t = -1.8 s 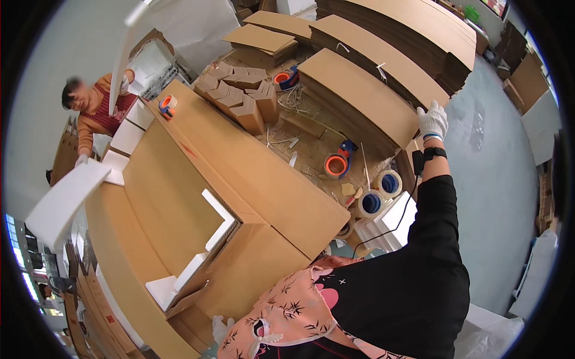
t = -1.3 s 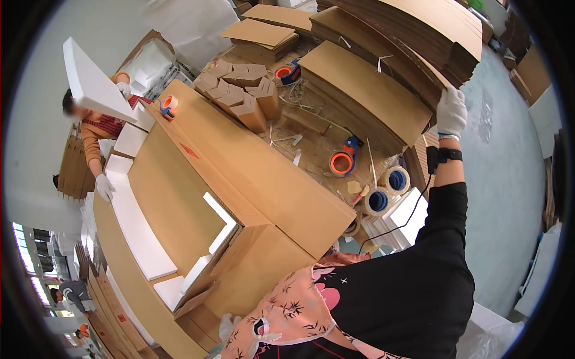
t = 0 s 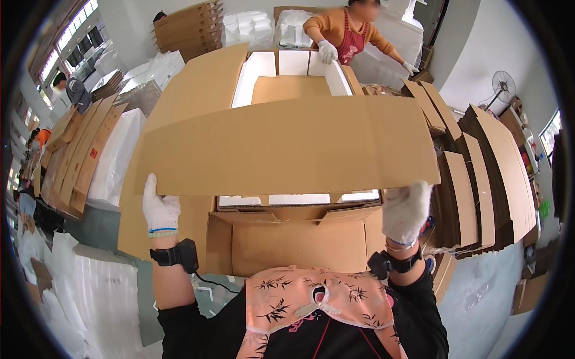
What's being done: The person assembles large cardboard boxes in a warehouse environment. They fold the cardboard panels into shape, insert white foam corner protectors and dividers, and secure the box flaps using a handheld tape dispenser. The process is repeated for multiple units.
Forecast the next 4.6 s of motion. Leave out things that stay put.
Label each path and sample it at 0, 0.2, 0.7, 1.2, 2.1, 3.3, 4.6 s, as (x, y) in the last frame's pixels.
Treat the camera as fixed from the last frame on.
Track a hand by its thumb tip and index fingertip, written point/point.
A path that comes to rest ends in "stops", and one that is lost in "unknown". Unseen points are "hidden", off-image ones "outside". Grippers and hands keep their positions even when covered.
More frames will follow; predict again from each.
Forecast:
long creased cardboard divider: (287, 148) (282, 144) (272, 178) (284, 196) (276, 218) (260, 246) (293, 191)
left hand: (149, 174)/(159, 166) (152, 172)/(159, 168) (200, 162)/(193, 139) (228, 168)/(220, 171) (195, 303)/(182, 296) unknown
right hand: (416, 180)/(425, 152) (393, 160)/(401, 143) (379, 181)/(379, 172) (360, 184)/(364, 171) (343, 185)/(345, 183) (227, 265)/(219, 255) (322, 190)/(316, 160)

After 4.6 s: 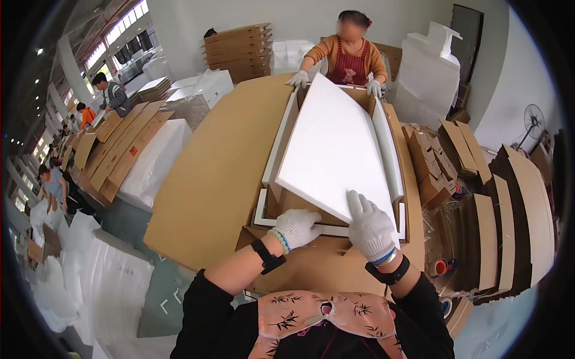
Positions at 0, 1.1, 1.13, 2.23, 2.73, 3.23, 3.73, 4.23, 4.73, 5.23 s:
long creased cardboard divider: (328, 222) (325, 233) (325, 233) hidden hidden hidden hidden hidden hidden hidden
large white foam sheet: (332, 151) (312, 162) (314, 161) hidden hidden hidden hidden hidden hidden hidden
large printed cardboard box: hidden hidden hidden (312, 197) (258, 193) (260, 195) (254, 197) (257, 199) (264, 193) (269, 185)
left hand: (319, 227)/(313, 224) (219, 300)/(219, 296) (217, 302)/(217, 297) (213, 277)/(216, 282) (208, 276)/(207, 280) (197, 305)/(198, 309) (195, 314)/(197, 318) (185, 267)/(188, 269) (165, 242)/(170, 238) (152, 237)/(153, 233)
right hand: (356, 222)/(354, 194) (318, 236)/(318, 231) (329, 235)/(328, 232) (362, 299)/(364, 287) (327, 300)/(330, 291) (244, 286)/(240, 264) (240, 282)/(235, 266) (245, 252)/(250, 250) (245, 245)/(253, 242) (273, 243)/(277, 236)

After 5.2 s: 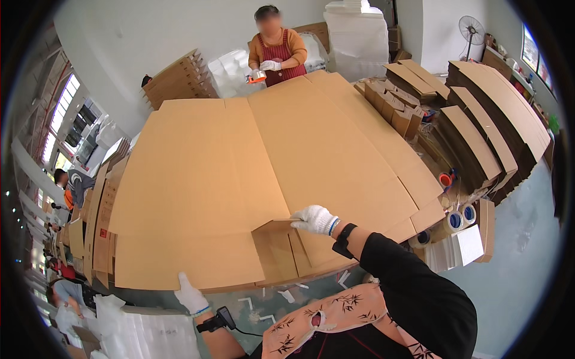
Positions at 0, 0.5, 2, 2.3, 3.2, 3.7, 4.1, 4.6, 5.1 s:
large printed cardboard box: (265, 175) (284, 161) (324, 156) (325, 157) (346, 159) (326, 169) (327, 168) (330, 159) (329, 162)
orange and blue tape dispenser: (447, 179) (447, 179) (447, 179) (447, 179) (447, 179) (447, 179) (443, 185) (398, 148) hidden
left hand: (180, 273)/(179, 270) (277, 247)/(257, 228) (298, 200)/(292, 202) (297, 200)/(288, 205) (269, 200)/(266, 211) (284, 206)/(280, 179) (287, 206)/(282, 179) (294, 207)/(285, 180) (317, 202)/(300, 178)
right hand: (292, 225)/(292, 219) (305, 223)/(306, 220) (417, 172)/(426, 170) (430, 159)/(434, 149) (394, 185)/(394, 169) (399, 179)/(404, 170) (444, 191)/(445, 194) (400, 145)/(395, 145) (388, 215)/(382, 213)

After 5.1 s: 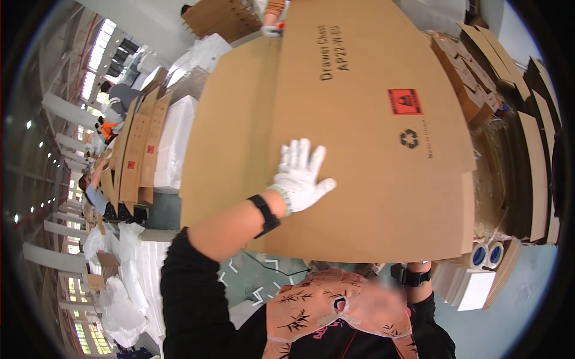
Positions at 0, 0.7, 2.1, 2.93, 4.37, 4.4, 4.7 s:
large printed cardboard box: (359, 135) (372, 137) (362, 127) (381, 135) (381, 124) stops
orange and blue tape dispenser: hidden hidden (445, 292) (502, 202) stops
cardboard corner protector: hidden hidden hidden hidden (489, 149) (490, 146) (497, 138)
left hand: (329, 183)/(317, 147) (304, 180)/(321, 156) (300, 190)/(306, 159) (295, 246)/(270, 227) (217, 244)/(235, 241) (218, 245)/(235, 241) (224, 242)/(238, 239)
right hand: (412, 222)/(408, 215) (381, 228)/(390, 217) (446, 292)/(448, 283) (485, 173)/(492, 167) (482, 167)/(482, 167) (483, 165)/(483, 166) (480, 143)/(481, 141)

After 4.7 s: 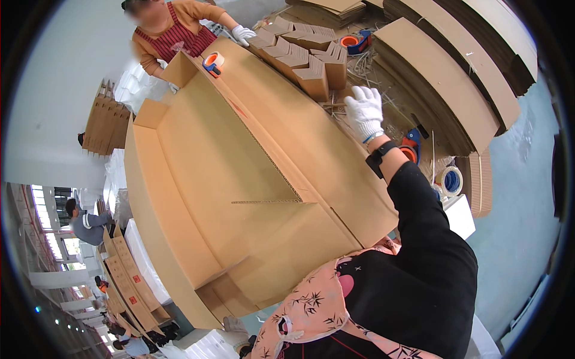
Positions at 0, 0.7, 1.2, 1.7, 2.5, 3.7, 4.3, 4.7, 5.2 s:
large printed cardboard box: (234, 188) (234, 188) (234, 188) (230, 186) (203, 206) (197, 209) (216, 185) (222, 173) (222, 176)
cardboard corner protector: (359, 92) (333, 83) (349, 94) (275, 144) (235, 196) (311, 185) (282, 213) (295, 198) (295, 198)
short cardboard panel: (442, 78) (442, 78) (442, 78) (442, 78) (442, 78) (442, 78) (442, 78) (443, 75) (441, 65)
left hand: (213, 325)/(222, 315) (198, 334)/(195, 333) (239, 232)/(232, 214) (265, 229)/(260, 229) (202, 282)/(189, 274) (202, 273)/(191, 263) (210, 279)/(203, 274) (207, 285)/(200, 280) (207, 286)/(200, 281)
right hand: (350, 106)/(350, 102) (334, 92)/(329, 84) (343, 108)/(346, 109) (290, 162)/(301, 159) (210, 196)/(212, 189) (297, 207)/(302, 195) (278, 237)/(292, 208) (433, 109)/(453, 96) (481, 127)/(486, 124)

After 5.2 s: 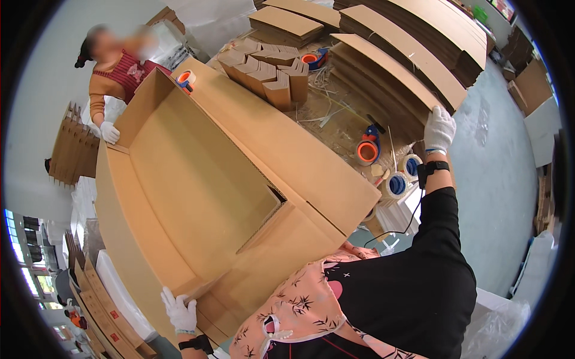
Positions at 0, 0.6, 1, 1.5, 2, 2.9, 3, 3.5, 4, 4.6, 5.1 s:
large printed cardboard box: (198, 188) (187, 260) (176, 249) (179, 225) (179, 242) (352, 340) (352, 340) (352, 340) (352, 340) (182, 287) (170, 244)
short cardboard panel: (391, 69) (157, 193) (147, 255) (219, 256) (230, 245) stops
white foam corner protectors: hidden hidden hidden hidden hidden hidden hidden hidden hidden (424, 286) (181, 257)
left hand: (193, 304)/(185, 300) (161, 306)/(157, 285) (135, 273)/(140, 262) (199, 310)/(183, 302) (196, 297)/(187, 292) (194, 250)/(176, 242) (192, 249)/(173, 241) (192, 256)/(176, 251) (189, 266)/(177, 262) (193, 291)/(186, 280) (199, 295)/(194, 287)
right hand: (431, 113)/(435, 109) (240, 161)/(228, 150) (219, 246)/(174, 244) (243, 231)/(220, 236) (278, 248)/(269, 236) unknown

